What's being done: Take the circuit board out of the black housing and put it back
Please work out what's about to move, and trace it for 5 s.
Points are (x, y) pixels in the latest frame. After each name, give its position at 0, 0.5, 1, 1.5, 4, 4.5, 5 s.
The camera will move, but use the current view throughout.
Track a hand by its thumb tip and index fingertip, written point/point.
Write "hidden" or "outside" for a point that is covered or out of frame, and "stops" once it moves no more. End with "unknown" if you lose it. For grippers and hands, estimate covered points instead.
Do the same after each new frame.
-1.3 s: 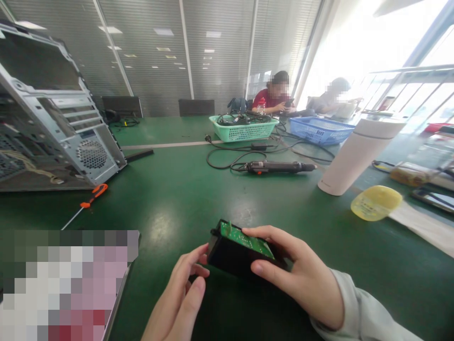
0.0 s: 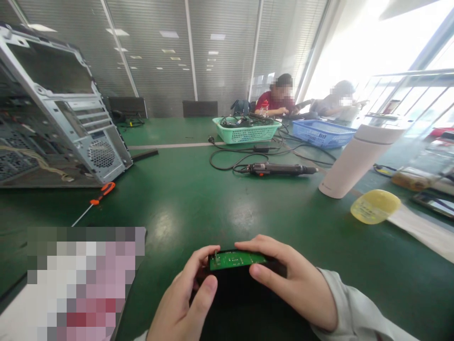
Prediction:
black plastic housing: (240, 275) (244, 271) (254, 270) (259, 297) hidden hidden outside
green circuit board with display: (238, 260) (241, 267) (249, 253) (242, 264) (212, 236) (212, 236) (211, 229)
left hand: (210, 270)/(216, 253) (220, 275)/(220, 261) (233, 246)/(232, 253) (234, 246)/(227, 261) (207, 237)/(225, 240) (205, 237)/(224, 241) (206, 233)/(217, 236)
right hand: (245, 264)/(235, 249) (239, 287)/(238, 248) (250, 254)/(247, 243) (248, 254)/(246, 259) unknown

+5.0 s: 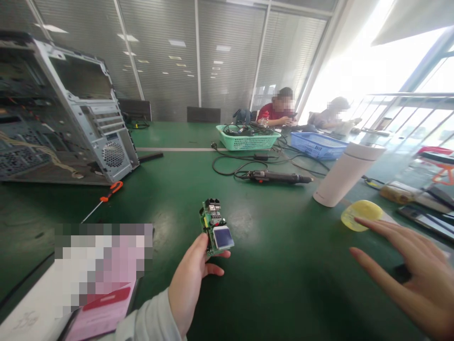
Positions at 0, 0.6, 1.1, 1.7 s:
green circuit board with display: (216, 227) (233, 259) (242, 253) (256, 252)
left hand: (213, 230)/(221, 234) (236, 267)/(235, 251) (233, 264)/(231, 238) (235, 263)/(230, 233)

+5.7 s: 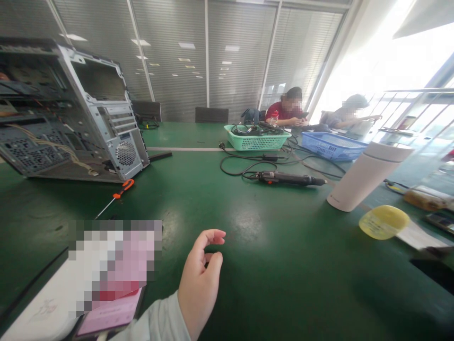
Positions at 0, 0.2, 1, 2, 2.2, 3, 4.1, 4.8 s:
black plastic housing: hidden hidden (249, 244) (262, 276) (259, 272) (262, 250) (263, 256) (265, 257)
green circuit board with display: hidden hidden (245, 239) (254, 275) (252, 272) (257, 242) (258, 253) (261, 256)
left hand: (219, 253)/(223, 239) (224, 259)/(227, 239) (230, 253)/(226, 230) (225, 245)/(234, 269) (218, 242)/(229, 266) (244, 279)/(241, 244) (237, 254)/(237, 248) (241, 264)/(238, 251)

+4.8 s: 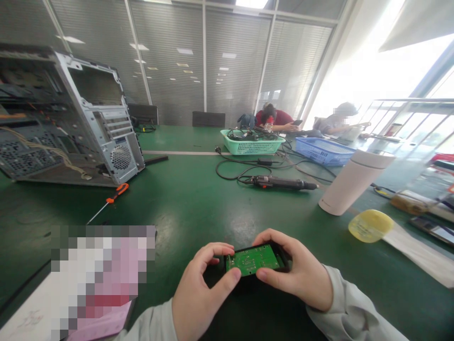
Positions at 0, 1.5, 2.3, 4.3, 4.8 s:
black plastic housing: (257, 262) (263, 291) (262, 235) hidden hidden
green circuit board with display: (253, 260) (236, 266) (209, 239) stops
left hand: (233, 269)/(232, 256) (227, 256)/(236, 260) (209, 237)/(214, 244) (203, 232)/(214, 246) (203, 237)/(213, 243)
right hand: (255, 271)/(254, 251) (255, 276)/(243, 243) (264, 226)/(257, 244) unknown

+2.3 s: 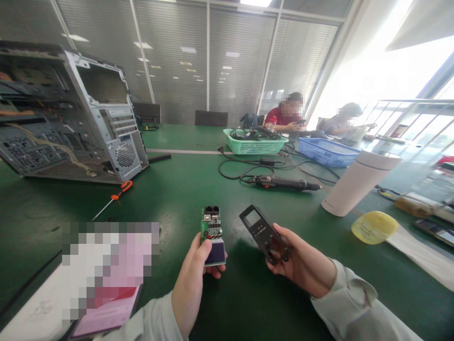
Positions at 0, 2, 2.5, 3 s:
green circuit board with display: (213, 237) (211, 234) (212, 236) (232, 246)
left hand: (213, 234)/(217, 241) (207, 229)/(217, 244) (207, 235)/(216, 240) (236, 251)/(230, 241)

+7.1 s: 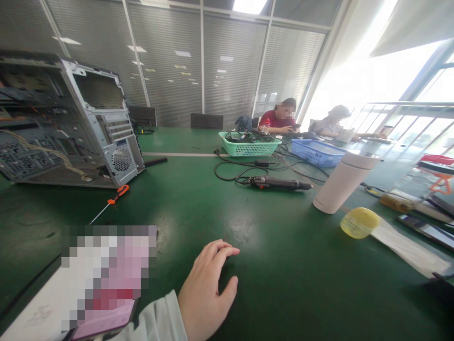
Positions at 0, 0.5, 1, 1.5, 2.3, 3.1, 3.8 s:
black plastic housing: (348, 270) (287, 255) (246, 245) (246, 246) (244, 249) (250, 265) (249, 264)
green circuit board with display: hidden hidden (244, 240) (243, 238) (243, 236) (244, 264) (244, 263)
left hand: (227, 277)/(238, 256) (226, 274)/(232, 240) (223, 255)/(224, 232) (222, 251)/(225, 232) (224, 251)/(225, 232) (217, 247)/(228, 250) (216, 247)/(226, 248)

